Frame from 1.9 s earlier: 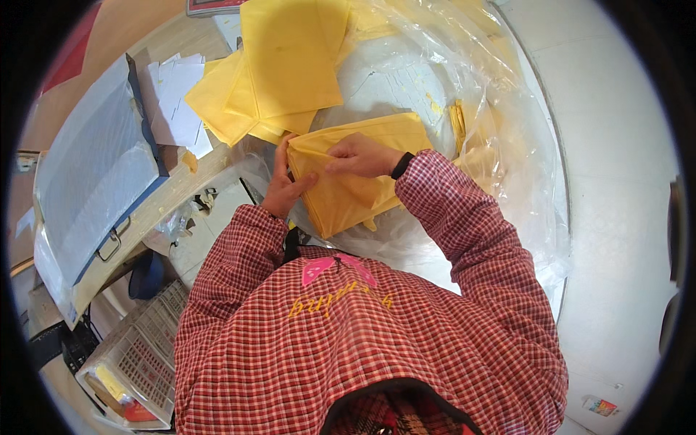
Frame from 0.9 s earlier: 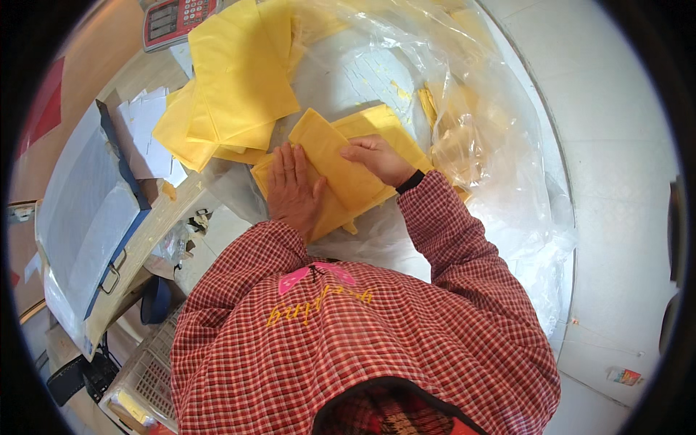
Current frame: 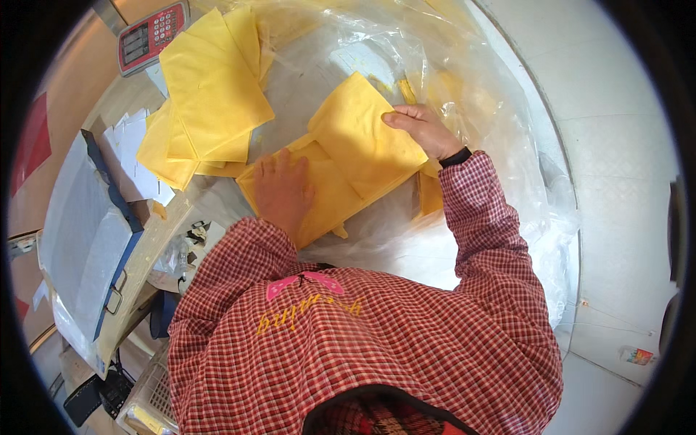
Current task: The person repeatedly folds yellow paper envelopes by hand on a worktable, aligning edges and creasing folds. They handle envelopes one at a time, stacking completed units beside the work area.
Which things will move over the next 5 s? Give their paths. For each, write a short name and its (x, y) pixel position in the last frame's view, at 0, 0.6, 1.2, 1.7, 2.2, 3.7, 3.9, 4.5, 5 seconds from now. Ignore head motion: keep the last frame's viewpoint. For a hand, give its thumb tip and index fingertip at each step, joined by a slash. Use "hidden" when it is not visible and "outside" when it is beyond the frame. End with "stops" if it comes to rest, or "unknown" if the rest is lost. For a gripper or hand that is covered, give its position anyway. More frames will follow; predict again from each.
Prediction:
yellow envelope sheet: (364, 139) (366, 145) (368, 153) (365, 158) (365, 155) (373, 149) (375, 148) (377, 148) (379, 140)
left hand: (312, 183)/(305, 155) (323, 139)/(317, 125) (331, 134)/(331, 121) (328, 134)/(331, 125) (321, 147)/(320, 140) (330, 153)/(312, 155) (326, 155)/(311, 158) (316, 151)/(307, 127) (353, 181)/(337, 141)
right hand: (386, 118)/(385, 128) (369, 125)/(363, 116) (358, 127)/(352, 107) (358, 132)/(349, 119) (361, 131)/(356, 116) (368, 122)/(361, 108) (374, 120)/(369, 109) (384, 127)/(382, 114) (402, 118)/(404, 124)

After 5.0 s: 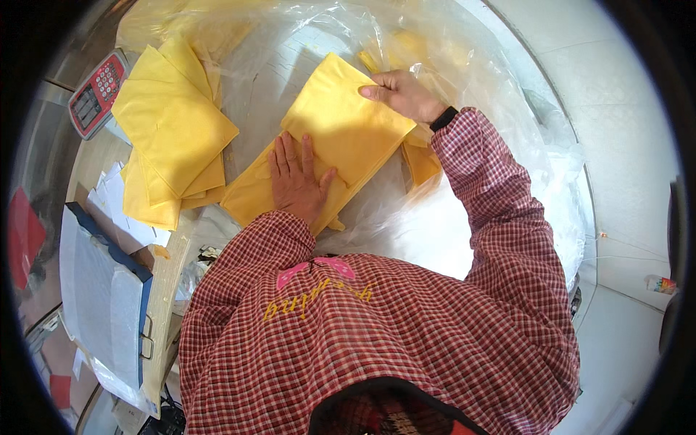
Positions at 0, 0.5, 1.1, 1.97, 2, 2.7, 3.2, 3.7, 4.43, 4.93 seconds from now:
yellow envelope sheet: (346, 122) (363, 106) (373, 119) (312, 110) (305, 105) (260, 127) (261, 133) (240, 126) (255, 169) (289, 52)
stack of yellow envelopes: (310, 174) (316, 173) (326, 178) (292, 180) (286, 182) (293, 184) (297, 181) (298, 173) stops
left hand: (332, 169)/(304, 135) (334, 173)/(307, 139) (381, 169)/(345, 137) (350, 190)/(350, 175) (352, 192)/(355, 174) (348, 201)/(354, 175) (346, 190)/(358, 153) (347, 187)/(357, 149) (339, 162)/(334, 136) (340, 169)/(338, 141)
right hand: (362, 93)/(368, 97) (384, 73)/(390, 78) (413, 118)/(412, 94) (356, 153)/(348, 141) (350, 153)/(344, 142) (309, 129)/(317, 117) (310, 111)/(320, 105) (290, 87)/(290, 77) (273, 151)/(259, 135) (311, 47)/(314, 46)

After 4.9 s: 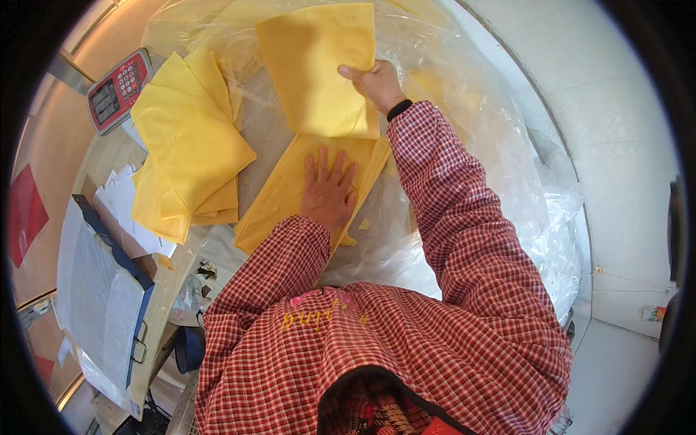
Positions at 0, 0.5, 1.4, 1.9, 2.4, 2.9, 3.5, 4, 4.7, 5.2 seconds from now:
yellow envelope sheet: (321, 71) (469, 10) (170, 159) stops
stack of yellow envelopes: (311, 190) (317, 184) (315, 190) (311, 193) (313, 189) (311, 188) (308, 193) (304, 201) (307, 208) (313, 200)
left hand: (355, 193)/(355, 165) (355, 198)/(360, 171) (293, 256)/(293, 250) (296, 260)/(290, 249) (305, 252)/(289, 245) (296, 244)/(289, 245) (283, 230)/(258, 225) (284, 224)/(239, 209) (280, 221)/(234, 201) (266, 209)/(237, 201)
right hand: (340, 69)/(343, 68) outside (307, 267)/(302, 255) (304, 264)/(305, 255) (305, 243)/(310, 238) (299, 242)/(295, 234) (288, 221)/(286, 204) (284, 183)/(297, 190) (273, 199)/(290, 196) (267, 198)/(280, 194)

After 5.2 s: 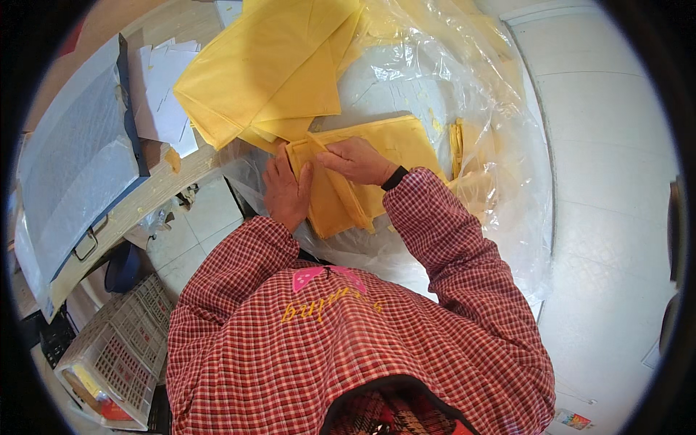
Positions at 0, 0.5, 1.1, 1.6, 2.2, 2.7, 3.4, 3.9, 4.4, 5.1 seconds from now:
yellow envelope sheet: (364, 169) (368, 173) (382, 161) (389, 187) (376, 194) (394, 195) (380, 207) (411, 214) (434, 242) (469, 275)
stack of yellow envelopes: (357, 183) (354, 185) (373, 177) (372, 201) (366, 208) (362, 214) (354, 210) (363, 207) (378, 218) (390, 230)
left hand: (308, 167)/(281, 144) (306, 171)/(285, 141) (328, 186)/(325, 152) (344, 175)/(351, 146) (342, 180)/(351, 151) (349, 190)/(354, 154) (352, 184)/(354, 148) (356, 187)/(365, 154) (373, 203)/(390, 178) (384, 210)/(404, 185)
right hand: (321, 157)/(330, 160) (342, 161)/(339, 169) (363, 177)/(359, 181) (378, 172)/(365, 177) (352, 208)/(361, 215) (417, 185)/(411, 194) (365, 138)/(382, 165) (436, 195)/(426, 206) (468, 234)/(455, 246) (512, 276)/(498, 281)

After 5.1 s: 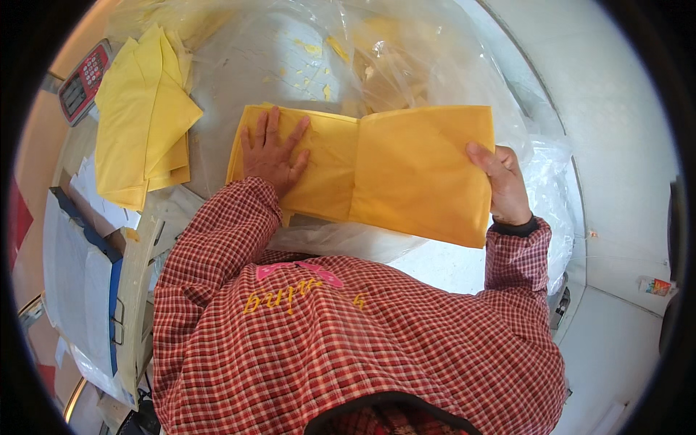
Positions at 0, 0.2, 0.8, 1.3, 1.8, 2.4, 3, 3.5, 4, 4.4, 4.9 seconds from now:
yellow envelope sheet: (420, 172) (431, 183) (299, 159) (383, 201) (496, 168) (177, 76) stops
yellow envelope sheet: hidden hidden (252, 160) (252, 160) (252, 160) (252, 160) (278, 129) (279, 124) (343, 134) (317, 129) (300, 139)
stack of yellow envelopes: (321, 169) (327, 172) (269, 164) (262, 174) (282, 156) (300, 170) (311, 139) (312, 136) (326, 153) (320, 146) (312, 157)
left hand: (305, 154)/(307, 120) (308, 155)/(310, 123) (308, 132)/(301, 113) (296, 154)/(301, 127) (332, 151)/(344, 128) (248, 176)/(229, 160) (244, 174)/(239, 164) (237, 161)/(235, 152) (234, 148)/(236, 157) (240, 156)/(233, 155) (255, 120)/(248, 100)
right hand: (475, 147)/(461, 162) (491, 160)/(475, 173) (301, 123)/(304, 148) (450, 190)/(431, 195) (568, 118)/(553, 111) (188, 151)/(205, 124) (252, 172)/(256, 158) (266, 149)/(265, 141) (255, 169)/(261, 161) (261, 158)/(272, 155) (300, 115)/(288, 116)

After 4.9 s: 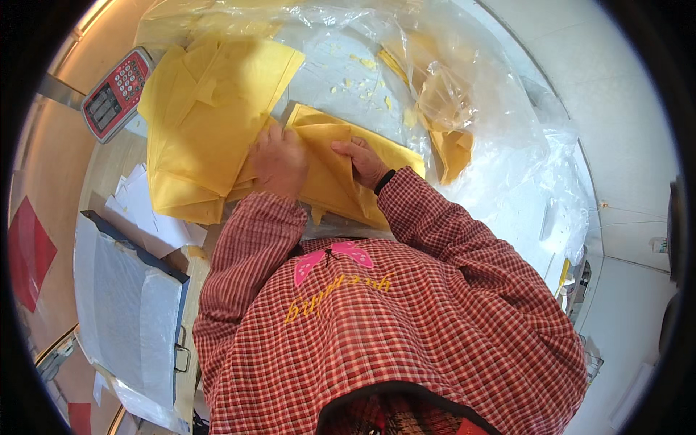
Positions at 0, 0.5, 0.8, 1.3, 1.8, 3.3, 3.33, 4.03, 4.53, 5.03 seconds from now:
yellow envelope sheet: (346, 169) (368, 161) (370, 162) (359, 173) (375, 180) (516, 256) (517, 253) (271, 91) stops
stack of yellow envelopes: (343, 179) (353, 179) (354, 178) (355, 194) (335, 175) (330, 171) (331, 170) (367, 174) (383, 177) (386, 181)
left hand: (293, 148)/(284, 130) (305, 147)/(294, 117) (312, 144)/(301, 121) (309, 122)/(294, 128) (293, 116)/(277, 126) (267, 114)/(252, 111) (265, 117)/(252, 111) (309, 172)/(305, 162) (320, 184)/(315, 178) (314, 174)/(302, 174)
right hand: (334, 145)/(323, 145) (363, 150)/(358, 157) (370, 152)/(376, 165) (323, 137)/(340, 146) (388, 170)/(397, 191) (546, 256)/(538, 255) (547, 247)/(539, 246) (329, 165)/(336, 162) (392, 124)/(392, 119) (443, 214)/(441, 211)

